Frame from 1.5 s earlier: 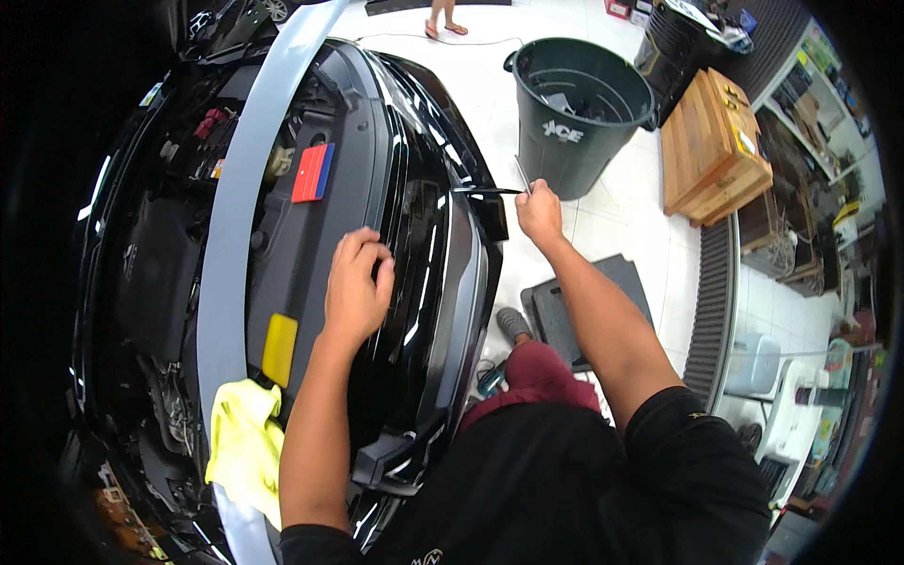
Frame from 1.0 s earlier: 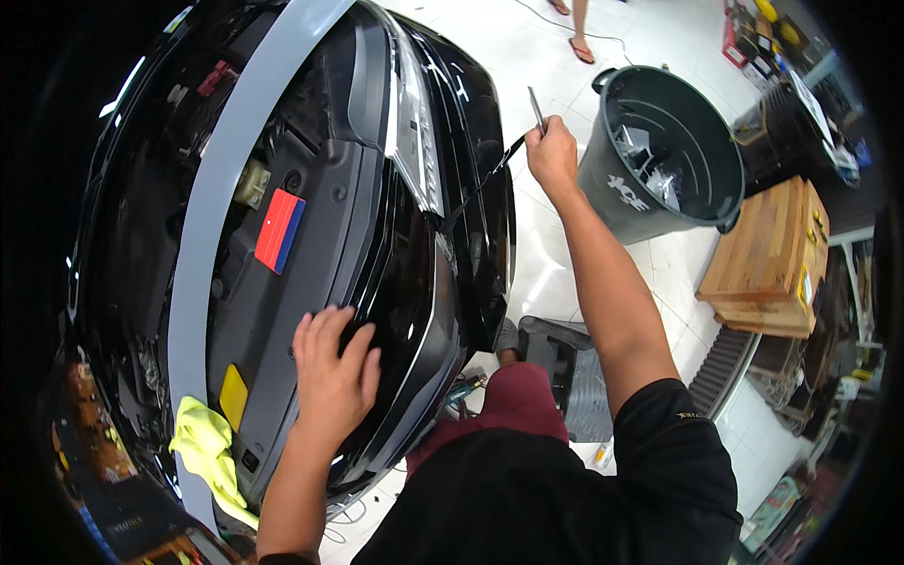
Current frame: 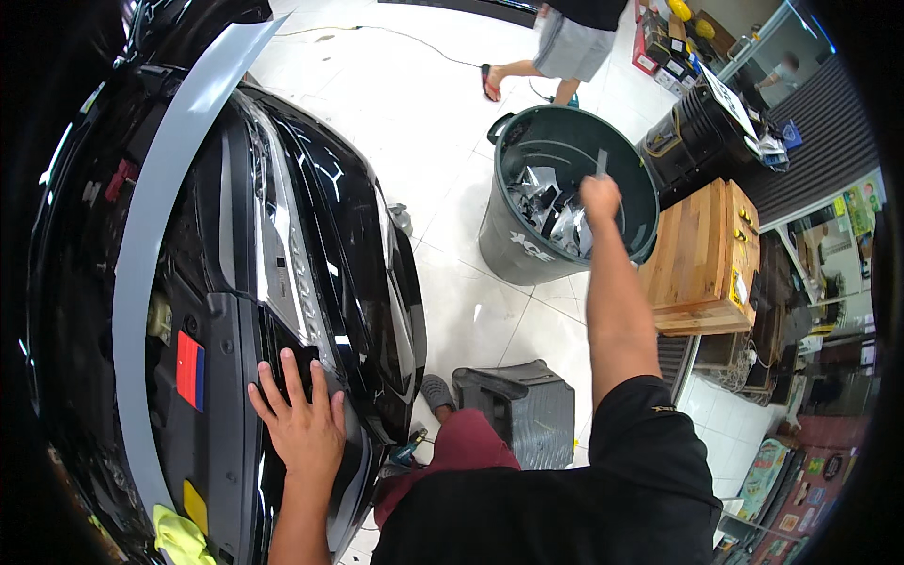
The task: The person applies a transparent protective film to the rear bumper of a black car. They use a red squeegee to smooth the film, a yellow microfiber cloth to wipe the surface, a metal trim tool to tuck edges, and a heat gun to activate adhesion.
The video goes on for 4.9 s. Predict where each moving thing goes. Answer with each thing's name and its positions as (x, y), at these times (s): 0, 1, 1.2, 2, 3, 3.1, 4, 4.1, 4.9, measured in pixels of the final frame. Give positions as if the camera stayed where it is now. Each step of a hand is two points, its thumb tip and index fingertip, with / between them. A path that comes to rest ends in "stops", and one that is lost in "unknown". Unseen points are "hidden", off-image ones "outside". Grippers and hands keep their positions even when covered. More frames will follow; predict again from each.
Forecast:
red squeegee with blue edge: (189, 370) (189, 370) (189, 370) (173, 393) (330, 400) (330, 407) (330, 491) (332, 508) (312, 535)
slim metal trim knife: (602, 165) (197, 451) (193, 442) hidden hidden hidden hidden hidden hidden
left hand: (327, 404)/(306, 373) (218, 532)/(198, 527) (217, 520)/(198, 516) (205, 545)/(190, 544) (466, 438)/(460, 436) (472, 436)/(465, 435) (470, 424)/(462, 423) (470, 425)/(462, 423) (472, 436)/(465, 436)
right hand: (562, 169)/(566, 173) (220, 427)/(202, 424) (198, 426)/(187, 416) (188, 391)/(167, 355) (331, 372)/(319, 385) (329, 378)/(318, 388) (336, 466)/(327, 475) (331, 485)/(325, 492) (310, 520)/(294, 513)

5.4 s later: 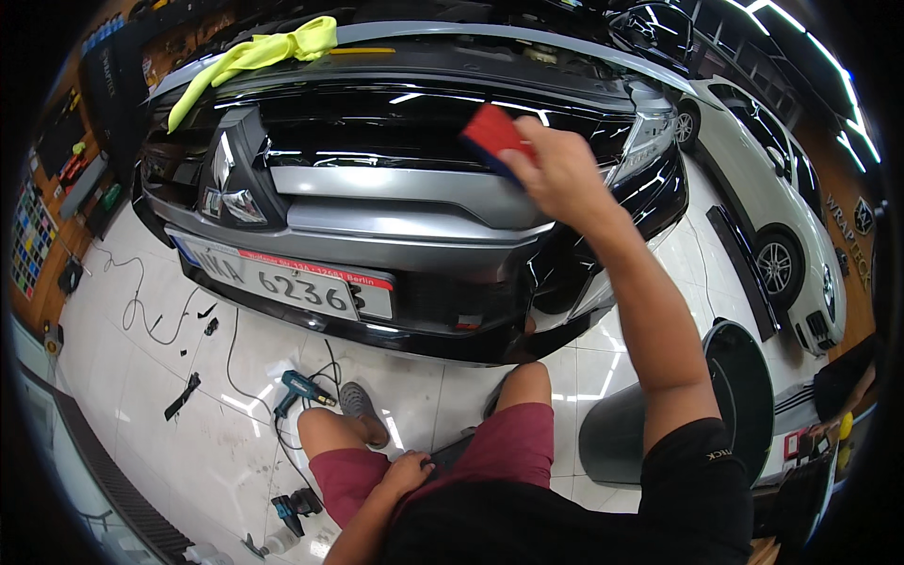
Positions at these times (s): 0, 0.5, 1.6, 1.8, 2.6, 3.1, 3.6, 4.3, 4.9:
red squeegee with blue edge: (496, 138) (574, 161) (319, 126) (290, 124) (458, 345) (567, 368) (511, 416) (481, 424) (693, 43)
yellow microfiber cloth: (257, 55) (257, 55) (257, 55) (257, 55) (235, 74) (502, 146) (392, 204) (316, 224) outside
left hand: (433, 466)/(427, 458) (434, 462)/(430, 455) (441, 454)/(438, 446) (429, 445)/(427, 440) (211, 81)/(211, 76) (583, 200)/(587, 185) (456, 197)/(463, 165) (375, 176)/(374, 169) unknown
right hand: (504, 153)/(513, 140) (566, 163)/(574, 153) (332, 145)/(341, 131) (306, 141)/(315, 125) (523, 342)/(505, 315) (579, 381)/(580, 370) (522, 423)/(520, 415) (489, 432)/(488, 421) (694, 71)/(687, 57)

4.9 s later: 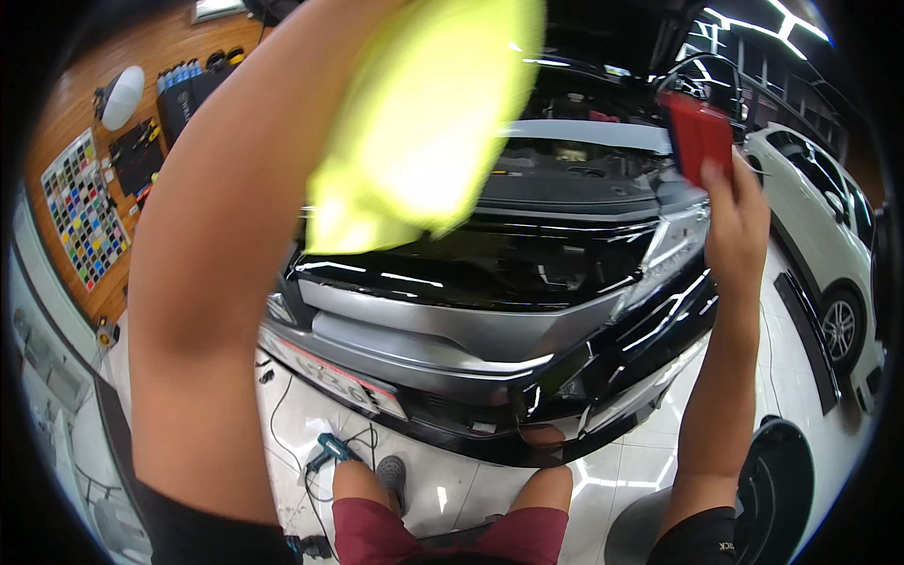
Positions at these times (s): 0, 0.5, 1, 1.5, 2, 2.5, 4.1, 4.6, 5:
red squeegee with blue edge: (698, 138) (619, 155) (566, 169) (530, 179) stops
yellow microfiber cloth: (424, 120) (529, 190) (529, 190) (529, 190) (529, 190) (529, 190) (529, 190) (529, 190) (499, 162)
black and teal cordless blower gun: (281, 524) (281, 524) (320, 533) (295, 538) (687, 428) (606, 423) (366, 382) (640, 454) (624, 462)
left hand: outside (239, 364)/(243, 360) (323, 534)/(312, 533) (296, 556)/(312, 518) (446, 337)/(441, 307) (348, 283)/(345, 257) (334, 279)/(336, 261) (337, 276)/(337, 261) (457, 185)/(438, 136)

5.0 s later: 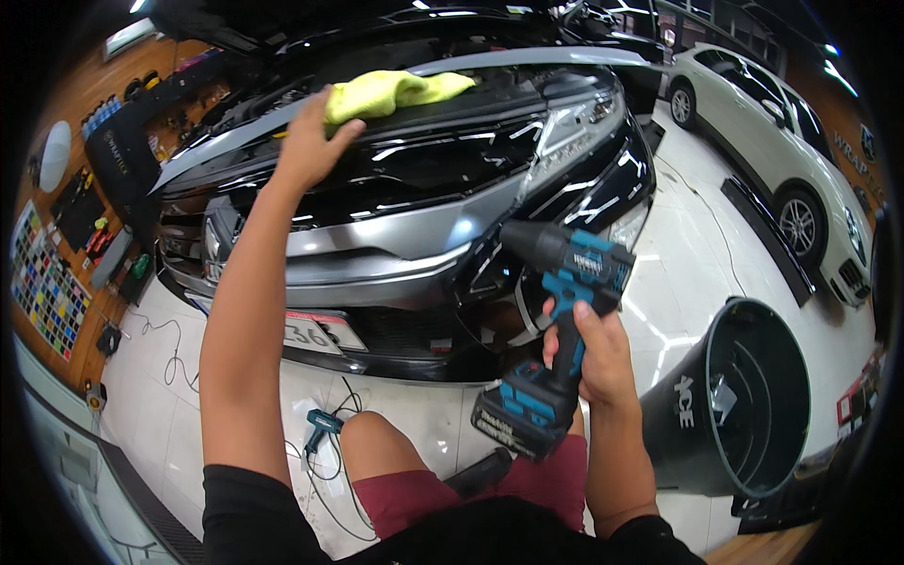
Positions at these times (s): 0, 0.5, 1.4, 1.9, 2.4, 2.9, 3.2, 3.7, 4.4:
yellow microfiber cloth: (388, 93) (369, 95) (384, 102) (384, 102) (384, 102) (384, 102) (384, 102) (384, 102) (378, 110)
black and teal cordless blower gun: (562, 318) (529, 307) (386, 310) (434, 330) (653, 388) (601, 412) (591, 430) (595, 412) (595, 412)
left hand: (356, 122)/(333, 87) (311, 92)/(322, 92) (258, 235)/(260, 217) (271, 248)/(264, 221) (289, 364)/(284, 351) (332, 479)/(328, 481) (358, 500)/(348, 500) (312, 356)/(311, 346) (276, 444)/(283, 440)
right hand: (579, 301)/(563, 290) (543, 288)/(527, 279) (360, 307)/(364, 294) (418, 327)/(419, 311) (637, 402)/(647, 388) (591, 417)/(596, 419) (588, 422)/(593, 425) (672, 299)/(674, 288) (387, 119)/(409, 103)

